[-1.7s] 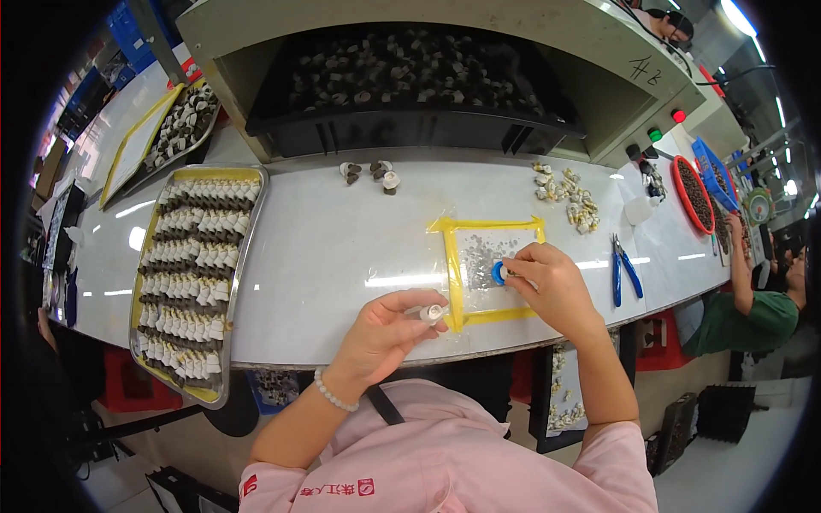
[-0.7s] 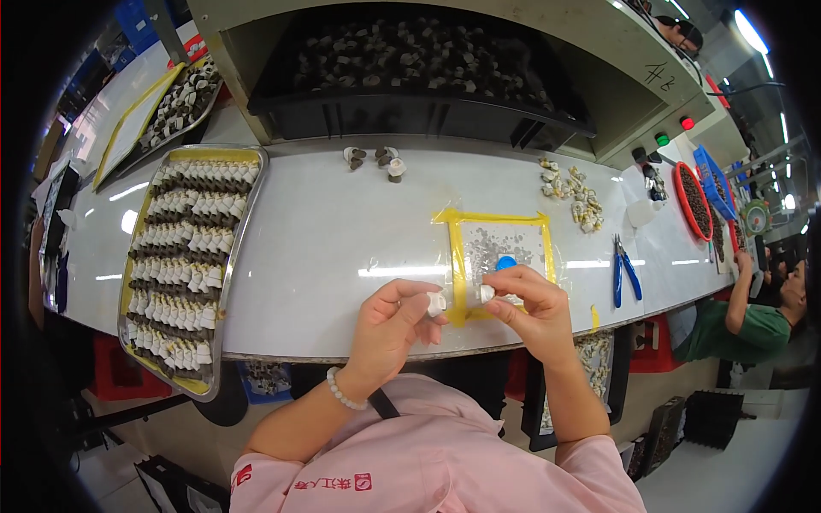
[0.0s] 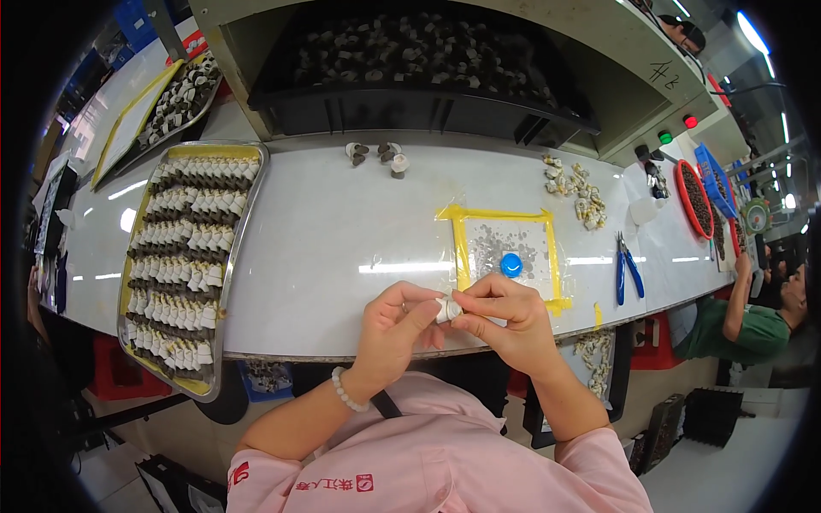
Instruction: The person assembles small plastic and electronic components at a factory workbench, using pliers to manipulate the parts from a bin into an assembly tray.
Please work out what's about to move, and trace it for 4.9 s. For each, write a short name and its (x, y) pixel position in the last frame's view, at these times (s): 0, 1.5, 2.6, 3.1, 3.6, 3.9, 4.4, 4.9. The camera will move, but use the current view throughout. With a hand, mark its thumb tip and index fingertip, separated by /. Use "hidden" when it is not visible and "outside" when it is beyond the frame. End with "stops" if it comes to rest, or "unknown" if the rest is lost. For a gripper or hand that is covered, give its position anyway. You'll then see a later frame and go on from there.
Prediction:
white and brown figurine body: (439, 310) (133, 329) hidden hidden hidden hidden hidden hidden
white and gold figurine top: (454, 308) (132, 321) hidden hidden hidden hidden hidden hidden
white and brown figurine body: (399, 165) hidden (405, 173) (417, 273) (422, 292) (427, 294) (431, 303) (441, 310)
white and gold figurine top: hidden hidden (564, 260) (548, 269) (531, 265) (528, 263) (523, 264) (515, 264)
left hand: (432, 304)/(437, 297) (134, 333)/(126, 326) (416, 183)/(405, 169) (433, 287)/(419, 263) (436, 303)/(425, 280) (433, 303)/(425, 284) (442, 316)/(432, 294) (452, 325)/(443, 299)
right hand: (454, 326)/(451, 297) (593, 236)/(594, 222) (564, 271)/(569, 259) (549, 280)/(551, 258) (533, 279)/(533, 257) (531, 276)/(532, 256) (526, 278)/(525, 256) (521, 275)/(518, 260)

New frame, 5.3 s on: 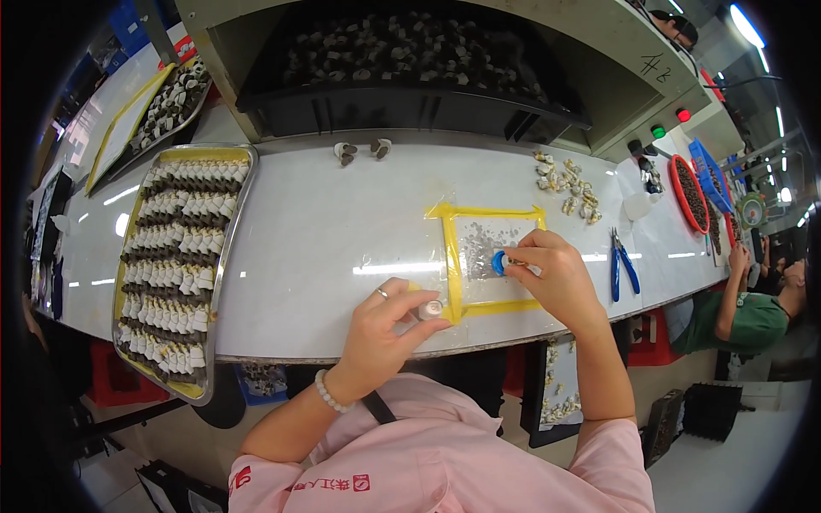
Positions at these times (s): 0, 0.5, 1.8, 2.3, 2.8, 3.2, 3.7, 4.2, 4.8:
white and brown figurine body: (428, 309) (431, 300) (429, 280) (429, 274) (430, 281) (427, 284) (425, 283) (425, 287) (420, 289)
white and gold figurine top: (507, 262) (505, 269) (445, 276) (449, 272) (447, 277) (445, 280) (444, 280) (445, 284) (439, 287)
left hand: (442, 324)/(434, 297) (429, 310)/(436, 286) (410, 266)/(429, 276) (412, 270)/(430, 275) (410, 273)/(428, 280) (408, 274)/(427, 282) (406, 276)/(423, 281) (405, 280)/(423, 283) (403, 278)/(421, 288)
right hand: (513, 271)/(509, 253) (506, 284)/(505, 260) (449, 294)/(445, 259) (450, 290)/(449, 258) (447, 295)/(448, 270) (447, 296)/(449, 273) (443, 297)/(447, 274) (444, 302)/(448, 278) (440, 304)/(450, 283)

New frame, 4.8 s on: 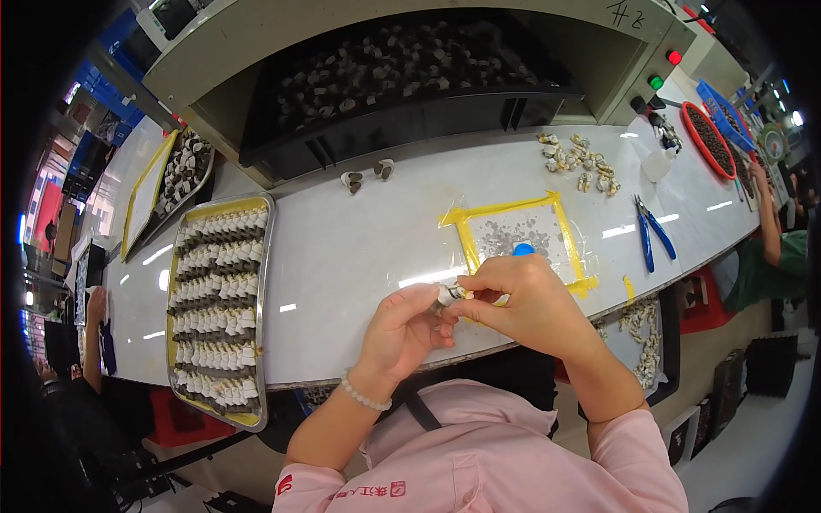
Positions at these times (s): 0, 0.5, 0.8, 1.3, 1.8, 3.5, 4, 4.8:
right hand: (464, 308)/(470, 286) (459, 310)/(467, 287) (460, 310)/(465, 285) (465, 315)/(461, 283) (465, 302)/(457, 280) (460, 301)/(455, 296) (465, 290)/(459, 290) (509, 268)/(498, 248)

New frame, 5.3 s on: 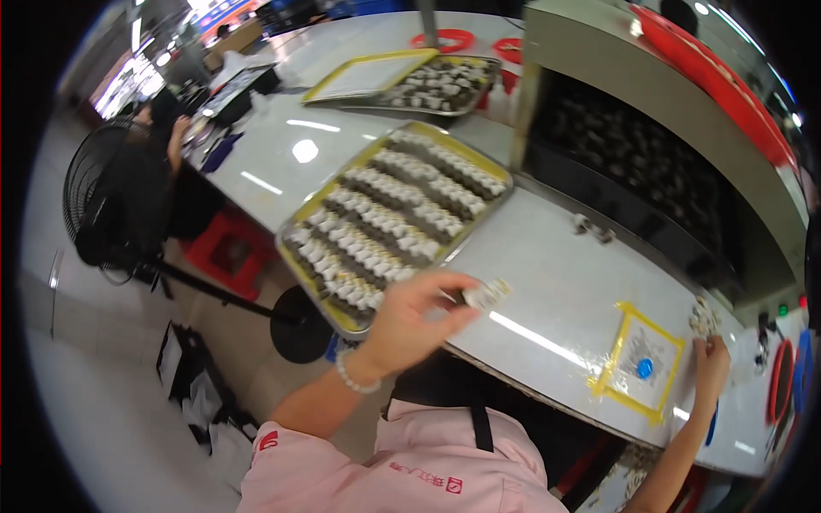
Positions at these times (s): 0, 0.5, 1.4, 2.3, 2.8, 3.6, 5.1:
white and brown figurine body: (472, 298) (279, 225) hidden hidden hidden hidden hidden
white and gold figurine top: (495, 290) (287, 215) hidden hidden hidden hidden hidden
white and brown figurine body: (581, 224) (581, 224) (581, 224) (582, 337) (579, 367) (596, 367) (597, 383)
white and gold figurine top: hidden hidden hidden (662, 369) (652, 370) (644, 362) (606, 385)
left hand: (466, 315)/(472, 288) (282, 230)/(278, 217) (413, 201)/(411, 188) (571, 348)/(583, 329) (572, 375)/(585, 361) (580, 377)/(591, 358) (582, 385)/(593, 372)
right hand: (701, 342)/(710, 340) (693, 360)/(699, 352) (681, 377)/(687, 367) (661, 378)/(668, 364) (651, 380)/(656, 365) (645, 370)/(647, 357) (606, 399)/(610, 375)

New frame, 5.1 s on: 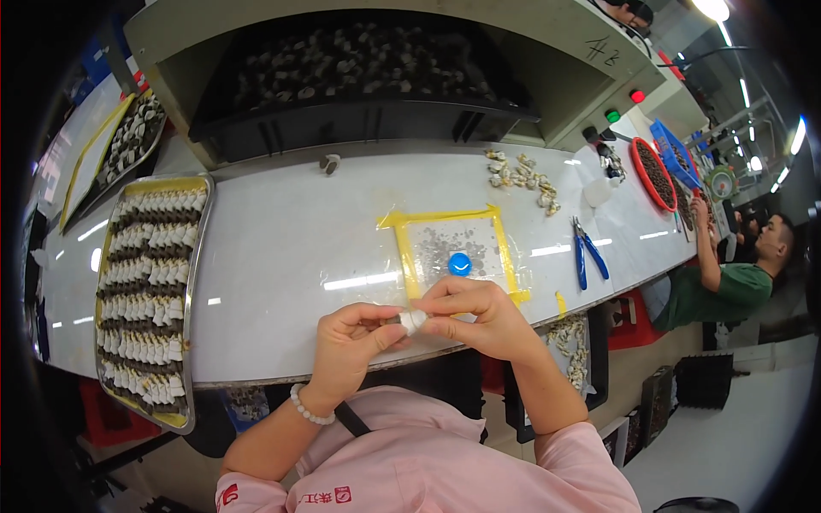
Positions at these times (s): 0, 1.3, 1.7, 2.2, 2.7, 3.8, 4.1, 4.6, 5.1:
white and brown figurine body: (405, 322) (90, 267) hidden hidden hidden hidden hidden hidden hidden
white and gold figurine top: (419, 317) (97, 254) hidden hidden hidden hidden hidden hidden hidden
white and brown figurine body: (330, 164) (330, 164) (330, 164) (318, 162) (333, 217) (351, 310) (378, 308) (401, 309) (403, 313)
white and gold figurine top: hidden hidden (522, 221) (519, 227) (518, 227) (462, 259) (461, 260) (456, 267) (417, 308)
left hand: (395, 331)/(399, 310) (105, 257)/(99, 251) (105, 252)/(96, 246) (337, 192)/(327, 176) (334, 230)/(337, 215) (345, 317)/(355, 300) (364, 312)/(375, 297) (385, 318)/(391, 297) (389, 319)/(396, 300)
right hand: (431, 329)/(415, 304) (536, 229)/(537, 213) (530, 229)/(532, 216) (523, 237)/(528, 220) (519, 239)/(523, 222) (472, 267)/(465, 255) (470, 267)/(463, 255) (462, 280)/(456, 256) (426, 320)/(413, 295)

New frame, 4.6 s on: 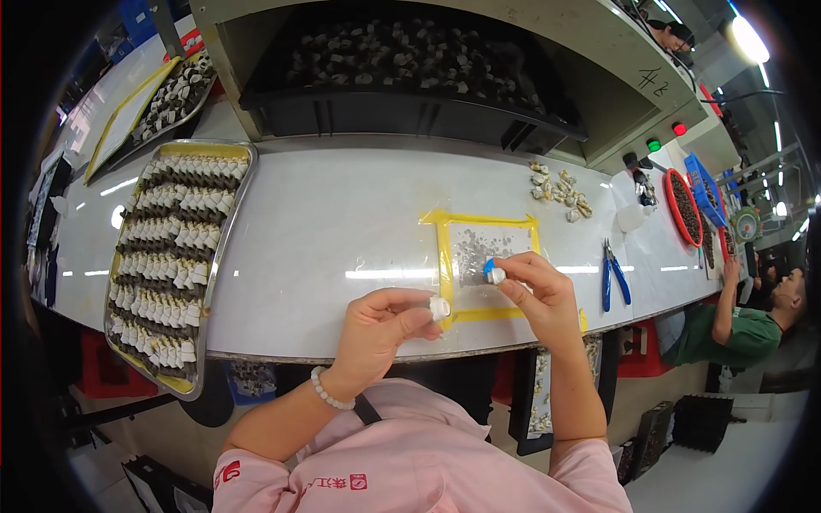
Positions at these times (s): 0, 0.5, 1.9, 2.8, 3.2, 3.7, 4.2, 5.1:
white and gold figurine top: (495, 274) (454, 309) hidden hidden hidden hidden hidden hidden
metal tray with rows of figurines: (176, 259) (176, 259) (176, 259) (176, 259) (169, 270) (118, 288) (83, 257) (76, 275)
left hand: (420, 314)/(428, 294) (424, 316)/(433, 298) (187, 193)/(181, 182) (95, 286)/(90, 287) (149, 350)/(162, 351) (107, 371)/(113, 367) (72, 344)/(83, 321) (127, 317)/(146, 329)
right hand: (499, 287)/(496, 263) (461, 321)/(452, 295) (448, 318)/(447, 287) (451, 314)/(444, 296) (452, 304)/(442, 290) (460, 300)/(450, 286) (469, 291)/(461, 274) (426, 361)/(392, 328)

